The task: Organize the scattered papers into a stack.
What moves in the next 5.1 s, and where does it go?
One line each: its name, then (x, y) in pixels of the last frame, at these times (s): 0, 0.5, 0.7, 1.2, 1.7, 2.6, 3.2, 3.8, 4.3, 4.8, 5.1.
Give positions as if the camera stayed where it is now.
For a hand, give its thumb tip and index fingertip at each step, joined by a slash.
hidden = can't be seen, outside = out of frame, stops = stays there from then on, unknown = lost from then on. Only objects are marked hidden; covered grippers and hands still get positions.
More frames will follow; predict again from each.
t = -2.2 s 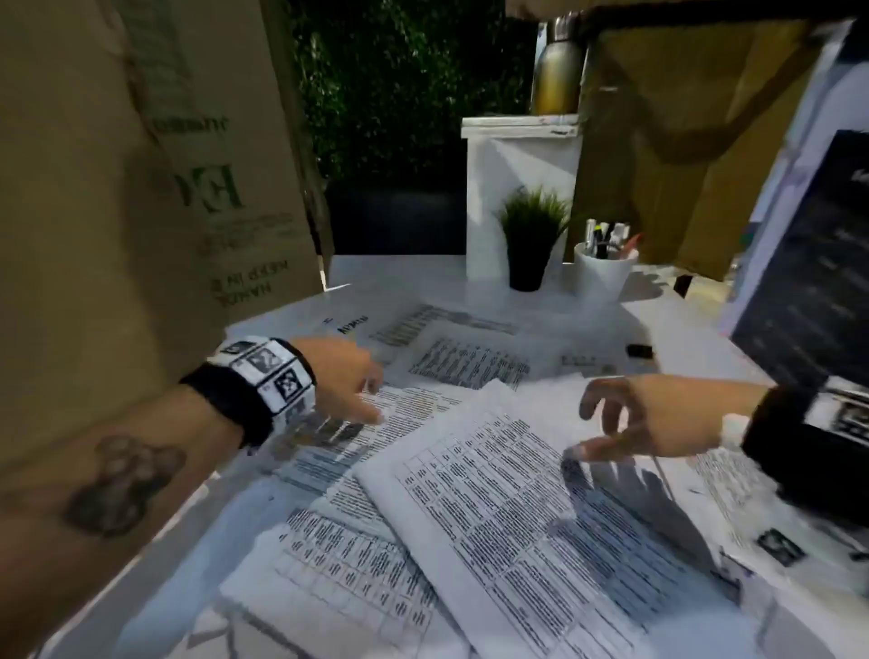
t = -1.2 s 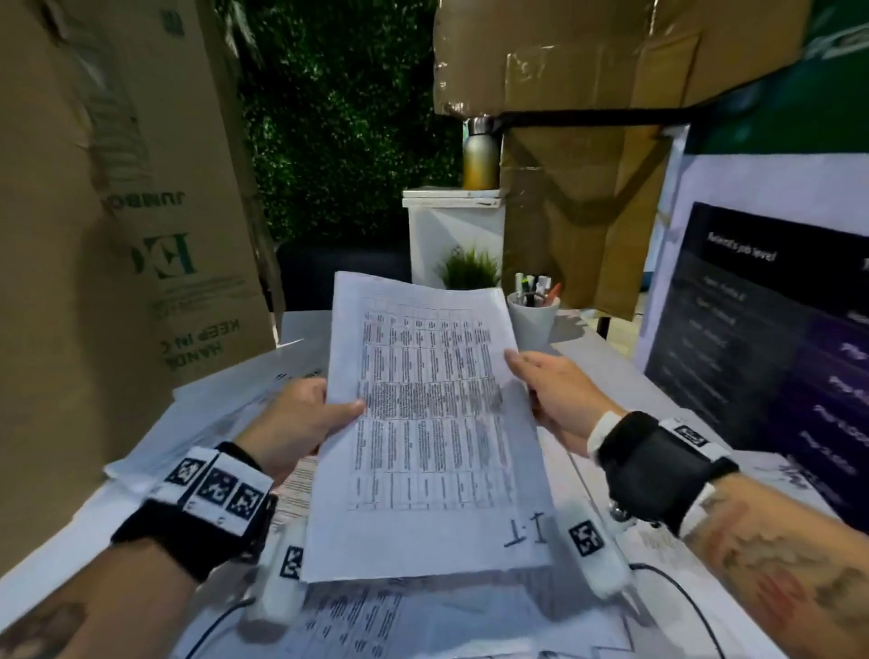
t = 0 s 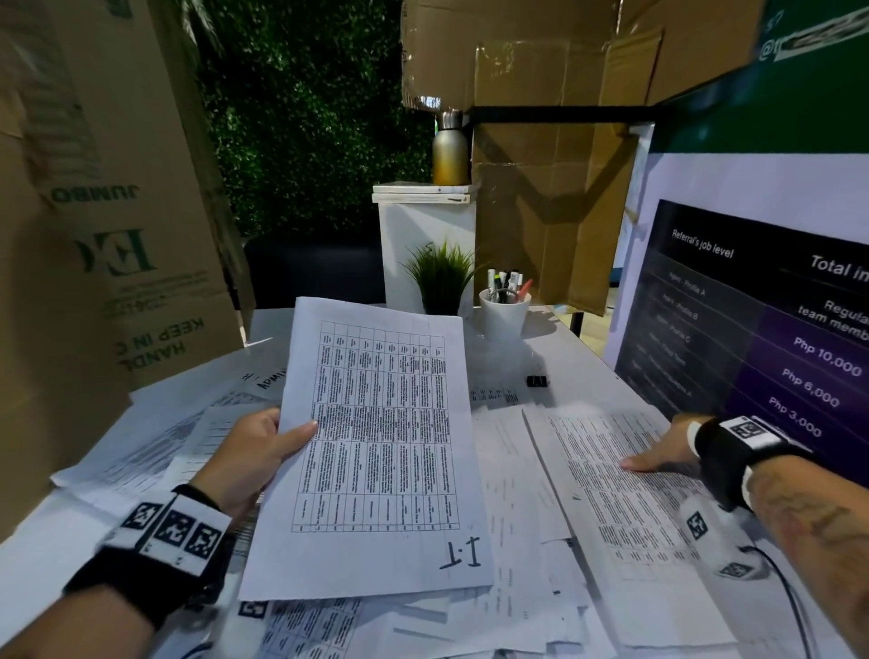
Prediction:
stack of printed papers: (377, 446) (373, 434) (366, 416) (330, 405) (294, 377) (282, 385) (297, 357) (272, 349) (259, 378) (300, 389) (291, 310)
printed table sheet: (625, 510) (631, 508) (643, 393) (432, 394) hidden hidden hidden hidden hidden hidden hidden
densely printed sheet: hidden hidden hidden hidden hidden (280, 595) (280, 595) (280, 595) (342, 545) (373, 490) hidden
left hand: (312, 427)/(318, 429) (306, 417)/(313, 421) (296, 409)/(309, 414) (307, 389)/(318, 388) (239, 393)/(240, 389) (208, 405)/(218, 408) (229, 365)/(212, 340) (227, 368)/(209, 378) (194, 398)/(205, 401) (243, 385)/(241, 381) (256, 361)/(204, 344)
right hand: (618, 451)/(669, 434) (637, 457)/(656, 439) (657, 362)/(666, 353) (459, 347)/(463, 325) (416, 337)/(421, 338) (440, 362)/(443, 370) (354, 373)/(359, 359) (382, 330)/(359, 369) (403, 388)/(406, 390) (388, 299)/(372, 316) (355, 336)/(363, 334)

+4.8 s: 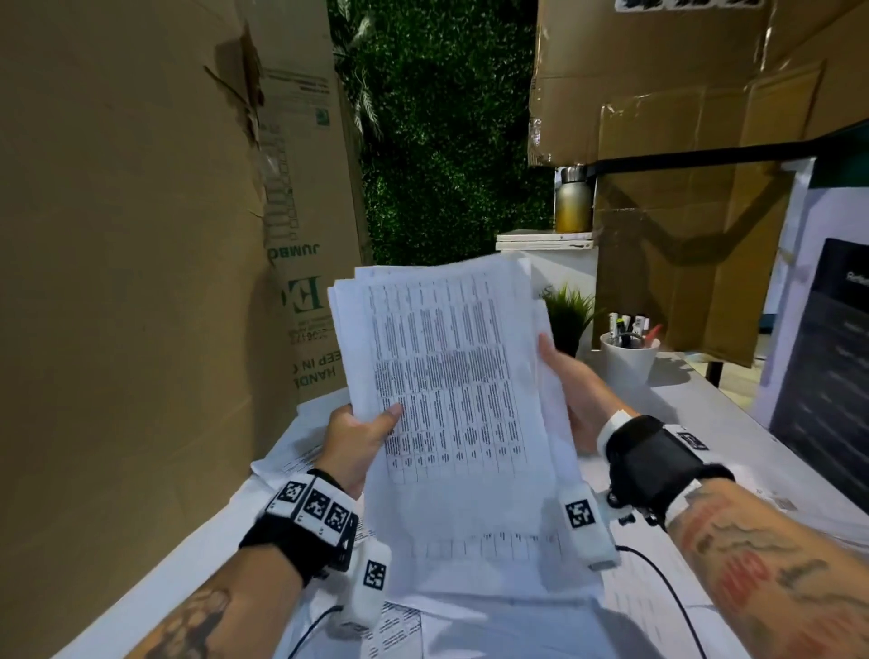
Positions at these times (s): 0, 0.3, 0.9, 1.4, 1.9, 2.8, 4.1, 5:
stack of printed papers: (448, 414) (446, 347) (382, 378) (431, 379) (378, 387) (412, 402) (453, 364) (402, 377)
mostly blank sheet: hidden (487, 564) (496, 561) (525, 354) hidden hidden hidden hidden
printed table sheet: hidden hidden (531, 447) (522, 463) (513, 478) (540, 443) hidden hidden
left hand: (398, 407)/(396, 404) (414, 388)/(369, 371) (353, 405)/(351, 398) (393, 406)/(400, 394) (337, 404)/(336, 394) (373, 416)/(377, 406) (420, 378)/(392, 361) (369, 399)/(373, 405)
right hand: (529, 342)/(508, 356) (500, 372)/(500, 371) (551, 522)/(545, 472) (528, 393)/(520, 398) (530, 456)/(558, 413) (532, 419)/(544, 417) (500, 365)/(498, 345) (548, 492)/(564, 451)

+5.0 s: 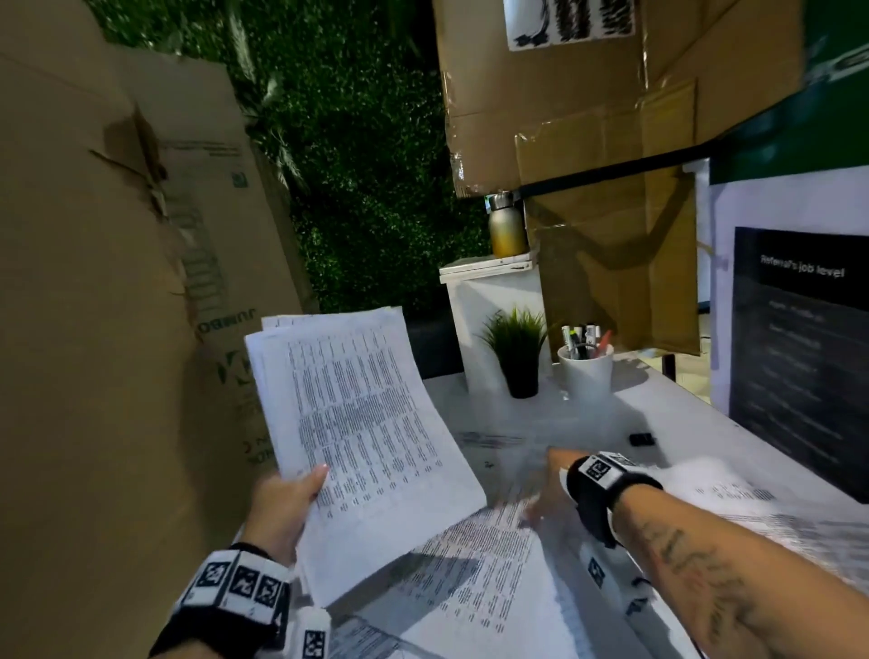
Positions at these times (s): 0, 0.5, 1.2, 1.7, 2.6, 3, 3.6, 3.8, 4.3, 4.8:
stack of printed papers: (360, 442) (389, 466) (409, 473) (409, 479) (423, 436) (444, 409) (473, 401) (440, 398) (340, 383) (300, 415)
printed sheet marked ADMIN: (475, 571) (504, 542) (486, 589) (472, 622) (494, 593) stops
printed text sheet: (774, 516) (774, 516) (774, 516) (774, 516) (774, 516) (774, 516) outside outside (694, 391) (520, 536)
left hand: (327, 474)/(332, 480) (345, 491)/(352, 487) (363, 495)/(369, 497) (359, 482)/(374, 465) (393, 451)/(388, 430) (428, 433)/(403, 438) (455, 437)/(455, 426) (426, 433)/(422, 433) (342, 427)/(337, 425) (294, 460)/(290, 458)
right hand: (536, 531)/(544, 480) (519, 444)/(531, 439) (478, 468)/(471, 469) (460, 442)/(457, 440) (475, 402)/(467, 381) (646, 486)/(634, 439) (818, 578)/(828, 540) (825, 531)/(854, 505) (711, 324)/(726, 319) (557, 445)/(584, 488)

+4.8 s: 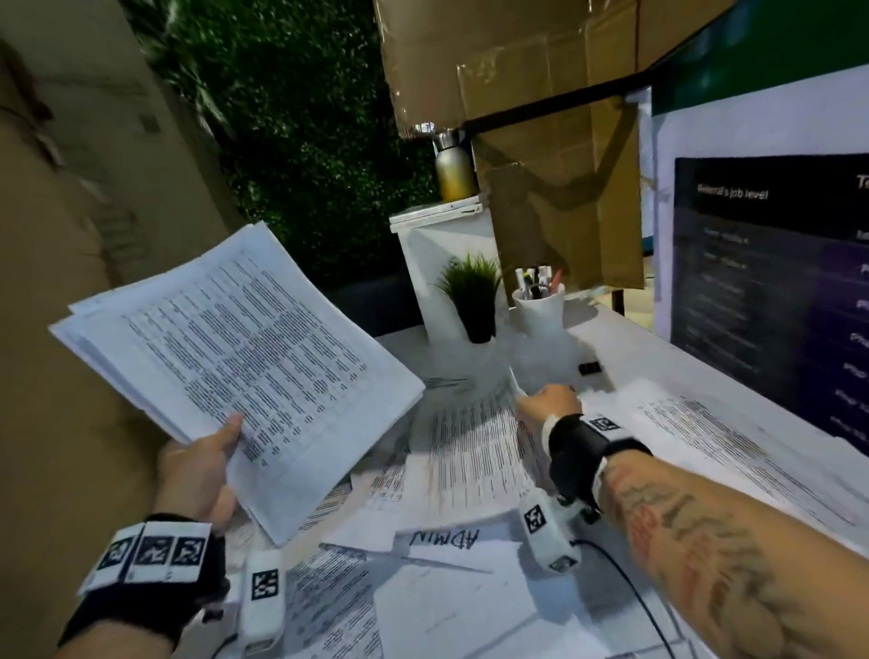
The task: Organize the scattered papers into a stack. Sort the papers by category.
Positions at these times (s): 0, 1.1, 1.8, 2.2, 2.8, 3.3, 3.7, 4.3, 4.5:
stack of printed papers: (247, 370) (356, 405) (371, 400) (372, 403) (437, 519) (431, 496) (368, 319) (359, 472) (372, 537)
printed sheet marked ADMIN: (421, 523) (405, 485) hidden hidden hidden hidden hidden hidden hidden
printed text sheet: (468, 455) (402, 355) hidden hidden hidden hidden hidden hidden hidden
left hand: (245, 415)/(242, 415) (309, 429)/(324, 419) (319, 408)/(296, 395) (321, 407)/(300, 386) (387, 529)/(389, 513) (377, 506)/(377, 484) (286, 377)/(235, 339) (306, 431)/(304, 443) (335, 501)/(328, 501)
right hand: (511, 378)/(536, 414) (429, 346)/(445, 343) (410, 369)/(404, 346) (407, 351)/(407, 328) (453, 457)/(467, 441) (460, 440)/(453, 415) (393, 309)/(409, 270) (396, 463)/(395, 453) (436, 493)/(442, 480)

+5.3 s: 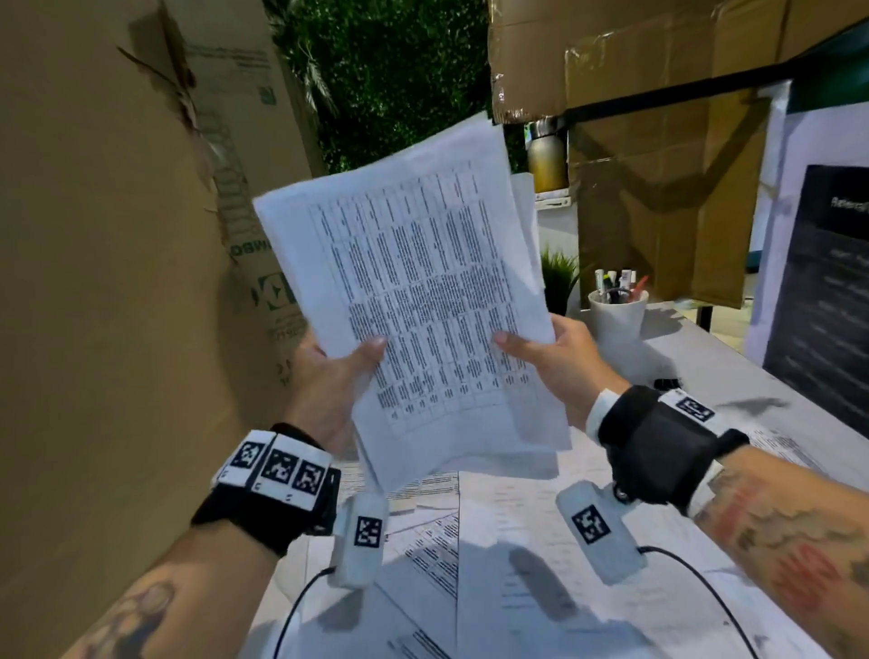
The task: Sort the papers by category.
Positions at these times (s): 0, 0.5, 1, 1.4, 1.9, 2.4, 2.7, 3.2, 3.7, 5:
stack of printed papers: (421, 306) (536, 487) (518, 406) (499, 283) (474, 329) (492, 381) (515, 402) (516, 419) (483, 380) (534, 390)
text sheet marked IT: hidden hidden hidden (638, 275) (639, 299) (617, 233) (581, 196) (606, 230) (670, 253) hidden
left hand: (388, 342)/(362, 321) (475, 472)/(469, 478) (473, 401)/(467, 396) (446, 303)/(420, 272) (421, 342)/(409, 316) (436, 377)/(434, 352) (457, 390)/(447, 364) (455, 408)/(428, 348) (422, 382)/(416, 353) (477, 364)/(451, 332)
right hand: (495, 335)/(495, 324) (580, 475)/(575, 463) (591, 413)/(591, 393) (585, 299)/(602, 286) (626, 295)/(622, 284) (626, 202)/(621, 234) (569, 156)/(607, 178) (581, 193)/(611, 213) (667, 166)/(680, 188) (590, 340)/(577, 311)

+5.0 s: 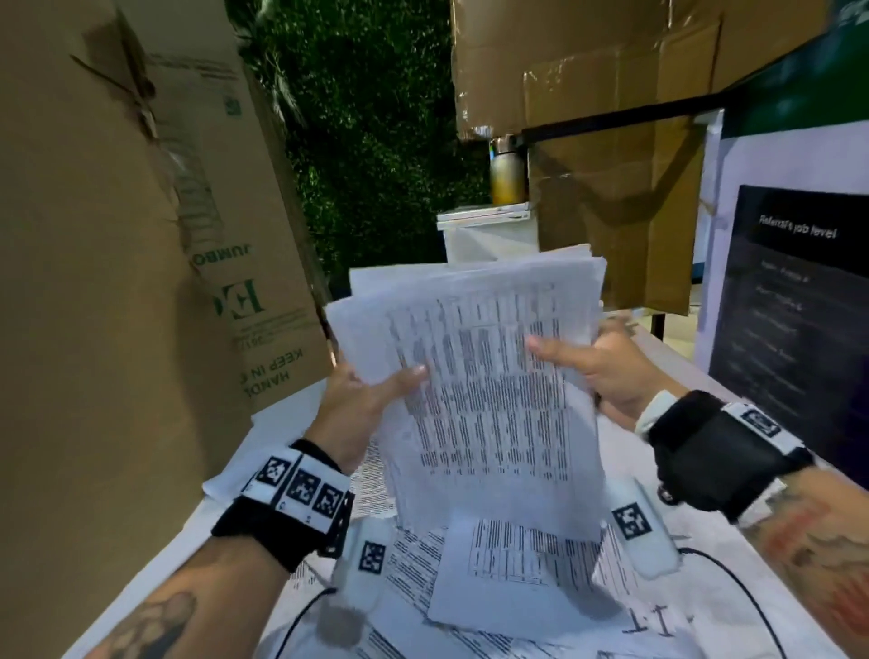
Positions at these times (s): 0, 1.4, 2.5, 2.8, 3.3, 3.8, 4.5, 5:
stack of printed papers: (482, 394) (511, 400) (524, 386) (503, 399) (499, 403) (462, 385) (460, 352) (448, 355)
printed table sheet: hidden (271, 505) (354, 475) (347, 473) (343, 406) (346, 325) hidden hidden
left hand: (428, 370)/(406, 340) (453, 394)/(432, 373) (322, 469)/(315, 454) (326, 452)/(299, 435) (319, 404)/(328, 398) (374, 364)/(385, 366) (400, 364)/(388, 360) (400, 386)/(385, 381)
right hand: (529, 346)/(522, 320) (551, 374)/(552, 344) (549, 366)/(553, 353) (537, 393)/(538, 380) (524, 404)/(533, 416) (491, 379)/(500, 356) (490, 357)/(497, 327) (483, 360)/(491, 342)

